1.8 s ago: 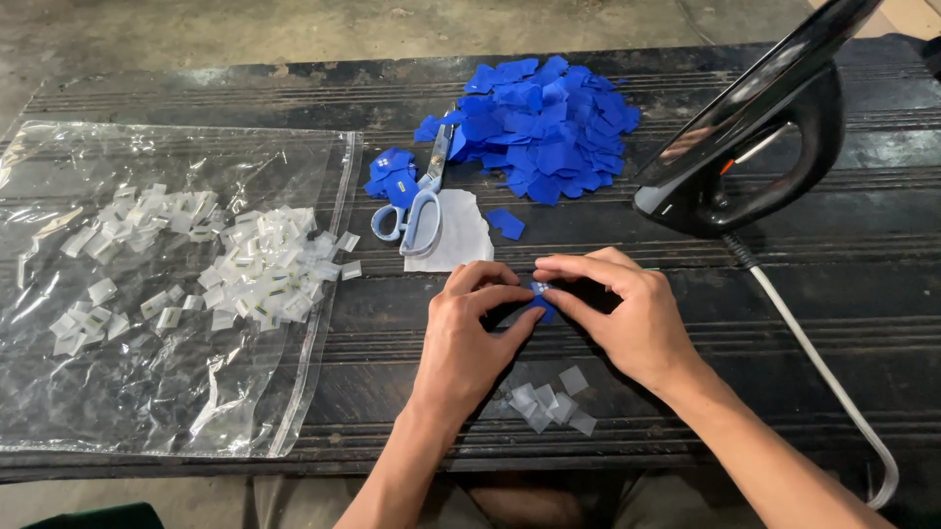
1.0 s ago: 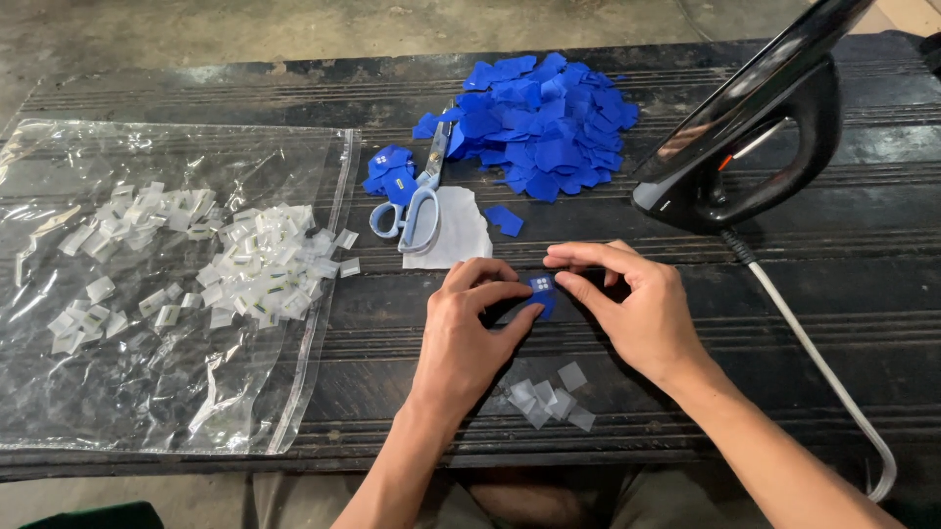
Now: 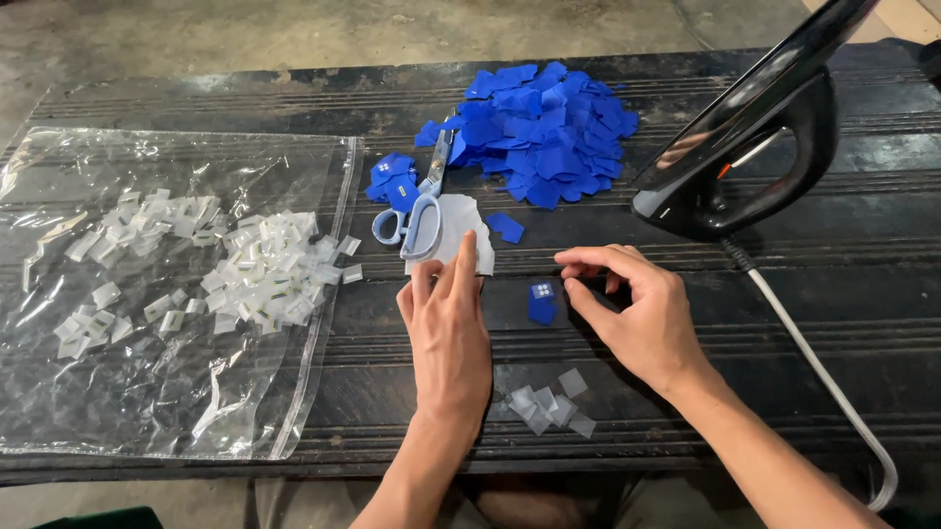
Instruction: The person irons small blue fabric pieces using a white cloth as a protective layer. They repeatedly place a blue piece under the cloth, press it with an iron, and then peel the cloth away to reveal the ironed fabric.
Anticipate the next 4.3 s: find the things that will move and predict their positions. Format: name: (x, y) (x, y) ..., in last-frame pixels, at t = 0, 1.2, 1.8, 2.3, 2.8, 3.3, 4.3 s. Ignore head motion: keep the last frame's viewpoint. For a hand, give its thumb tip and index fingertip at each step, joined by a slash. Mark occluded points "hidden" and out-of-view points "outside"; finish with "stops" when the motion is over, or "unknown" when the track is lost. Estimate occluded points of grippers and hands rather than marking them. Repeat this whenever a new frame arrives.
white cloth: (453, 234) (557, 277) (554, 304) stops
left hand: (474, 283)/(470, 238) (594, 351)/(579, 312) (526, 298)/(504, 247) (516, 292)/(494, 243) (516, 293)/(516, 270) (501, 290)/(508, 267) (492, 292)/(498, 267)
right hand: (566, 284)/(559, 259) (583, 261)/(586, 247) (558, 291)/(570, 248) (557, 294)/(572, 247) (606, 258)/(603, 242) (709, 218)/(771, 229) (778, 151)/(760, 171)

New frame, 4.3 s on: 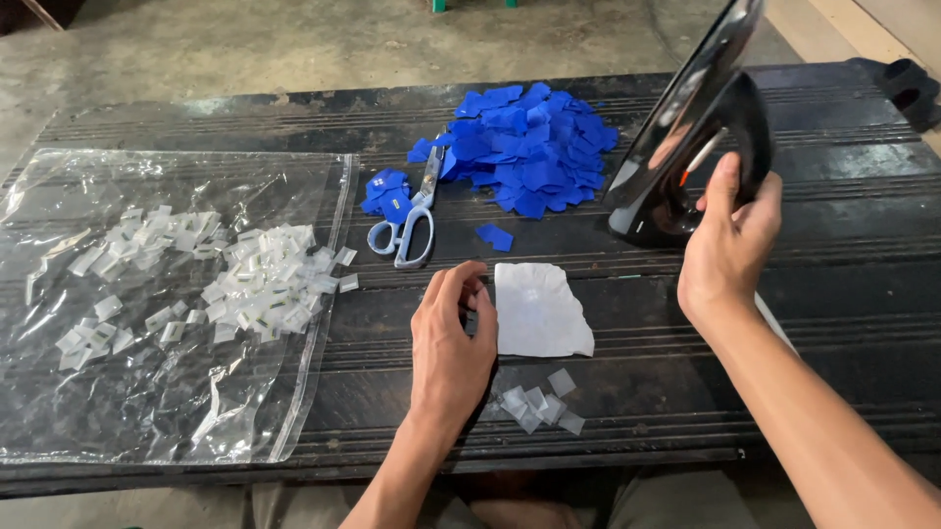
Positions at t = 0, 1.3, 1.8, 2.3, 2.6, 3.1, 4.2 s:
black clothes iron: (697, 144) (658, 260) (655, 260) (656, 265) (659, 260) (656, 260) (688, 188)
left hand: (480, 296)/(486, 272) (534, 326)/(505, 294) stops
right hand: (738, 160)/(724, 178) (612, 228)/(677, 208) (601, 238)/(668, 215) (607, 246)/(670, 222) (610, 238)/(675, 217) (609, 237)/(669, 211) (685, 125)/(721, 140)

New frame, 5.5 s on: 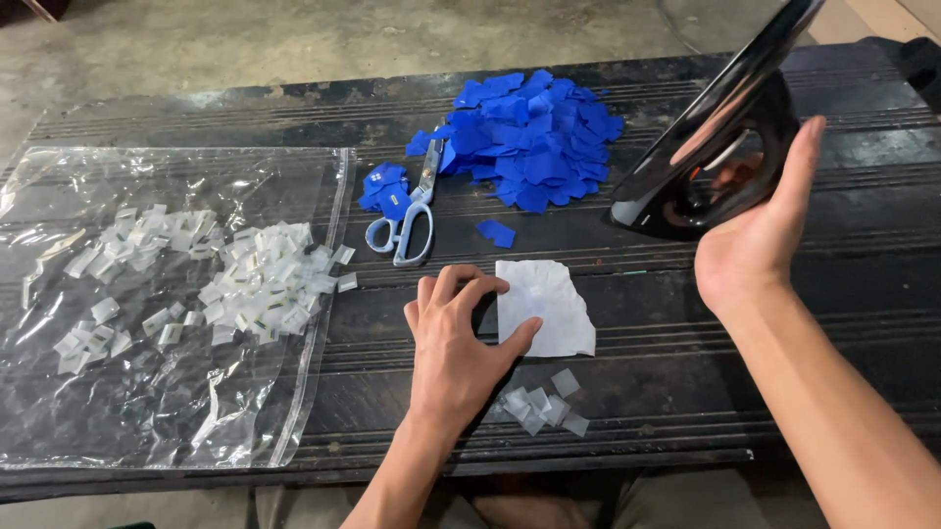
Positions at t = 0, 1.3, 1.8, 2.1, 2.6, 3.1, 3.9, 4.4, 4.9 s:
white cloth: (543, 309) (538, 305) (539, 306) (538, 296) (524, 281) (515, 269) (452, 251) (455, 243) (455, 243)
left hand: (537, 325)/(509, 293) (532, 320)/(505, 300) (528, 313)/(505, 303) (563, 364)/(531, 310) (514, 298)/(509, 307) (500, 287)/(494, 288) (442, 299)/(446, 276) (435, 292)/(430, 258) (530, 309)/(508, 270)
right hand: (818, 126)/(717, 126) (545, 355)/(547, 291) (550, 354)/(554, 324) (549, 342)/(557, 328) (599, 272)/(602, 262) (556, 316)/(542, 315) (558, 315)/(537, 313) (557, 316)/(537, 313) (551, 302)/(539, 294)

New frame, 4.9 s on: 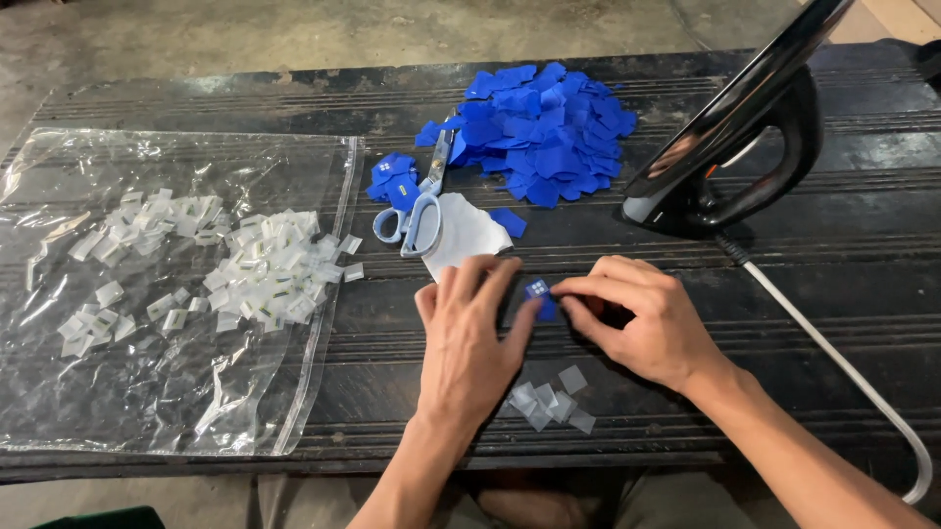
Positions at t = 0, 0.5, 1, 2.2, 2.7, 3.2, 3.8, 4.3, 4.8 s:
clear transfer film square: (538, 289) (538, 289) (541, 295) (539, 276) (541, 273) (541, 272) (542, 272) (554, 267) (569, 361)
left hand: (541, 304)/(520, 263) (544, 312)/(527, 275) (541, 311)/(534, 295) (524, 289)/(529, 277) (529, 282)/(533, 276) (532, 284)/(534, 273) (530, 286)/(533, 271) (526, 282)/(532, 268) (522, 281)/(522, 260)
right hand: (563, 297)/(551, 289) (553, 310)/(546, 299) (550, 305)/(539, 281) (553, 282)/(548, 253) (548, 283)/(550, 274) (544, 288)/(549, 281) (551, 279)/(552, 277) (562, 269)/(561, 264) (572, 353)/(581, 348)

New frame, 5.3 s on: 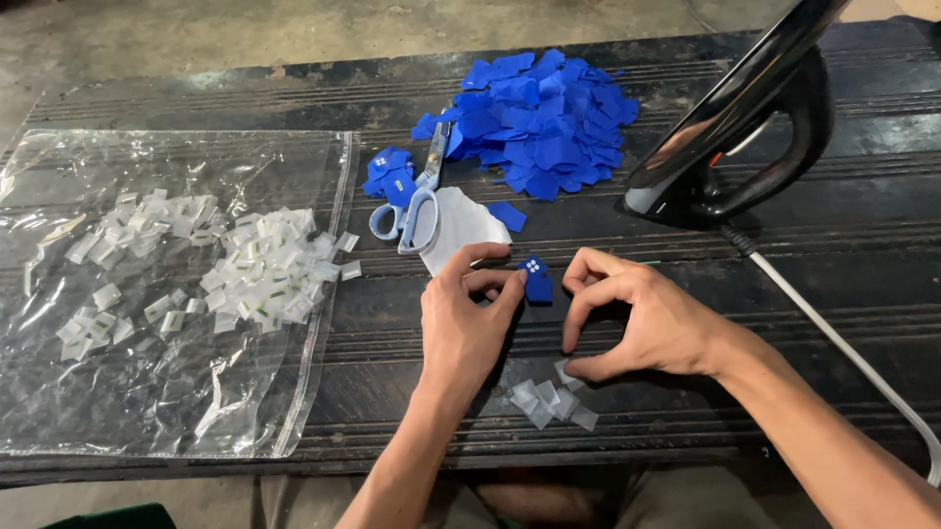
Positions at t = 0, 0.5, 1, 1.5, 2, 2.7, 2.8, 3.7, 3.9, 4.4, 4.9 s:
blue fabric piece with white logo: (537, 279) (536, 279) (484, 231) (383, 162) (376, 178) stops
plain blue fabric piece: (507, 216) (507, 216) (507, 216) (507, 216) (507, 216) (509, 215) (533, 230) (553, 285) (554, 296) stops
left hand: (521, 279)/(512, 255) (521, 278)/(512, 258) (471, 232)/(473, 228) (377, 178)/(373, 180) (489, 253)/(496, 247) (479, 259)/(483, 248) (478, 258)/(486, 241) (499, 288)/(541, 258) (493, 278)/(525, 252) (485, 279)/(517, 252) (386, 271)/(394, 246)
right hand: (565, 373)/(572, 351) (560, 377)/(571, 350) (556, 312)/(582, 341) (555, 307)/(584, 339) (559, 301)/(583, 334) (528, 262)/(520, 226) (540, 265)/(542, 244) (560, 274)/(550, 268) (560, 284)/(553, 273) (553, 305)/(554, 281) (568, 278)/(562, 266)

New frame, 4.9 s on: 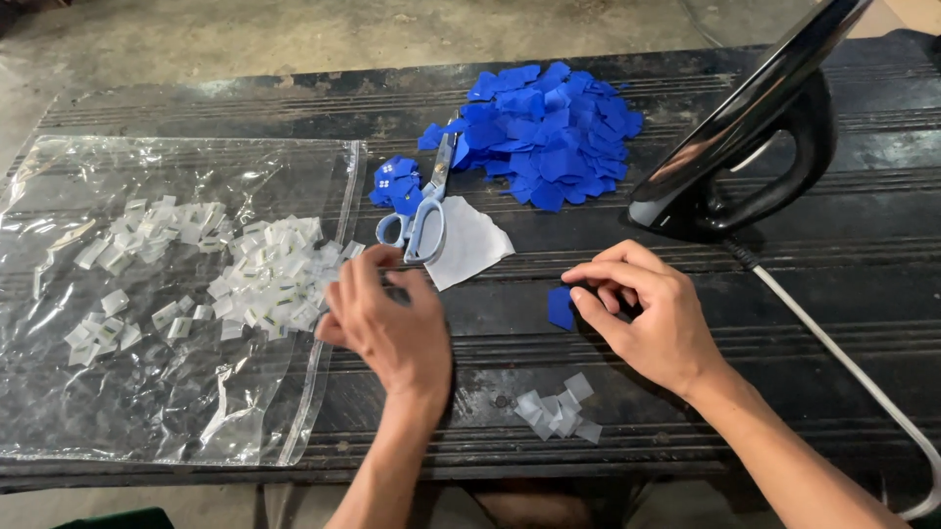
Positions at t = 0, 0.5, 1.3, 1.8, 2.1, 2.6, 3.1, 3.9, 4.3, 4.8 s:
clear transfer film square: hidden hidden (309, 265) (316, 242) (328, 241) (327, 240) (334, 235) (569, 285) stops
left hand: (393, 282)/(401, 256) (333, 258)/(322, 249) (317, 259)/(312, 252) (322, 251)/(311, 236) (334, 250)/(327, 245) (336, 246)/(328, 251) (334, 238)/(328, 245) (560, 288)/(565, 275) stops

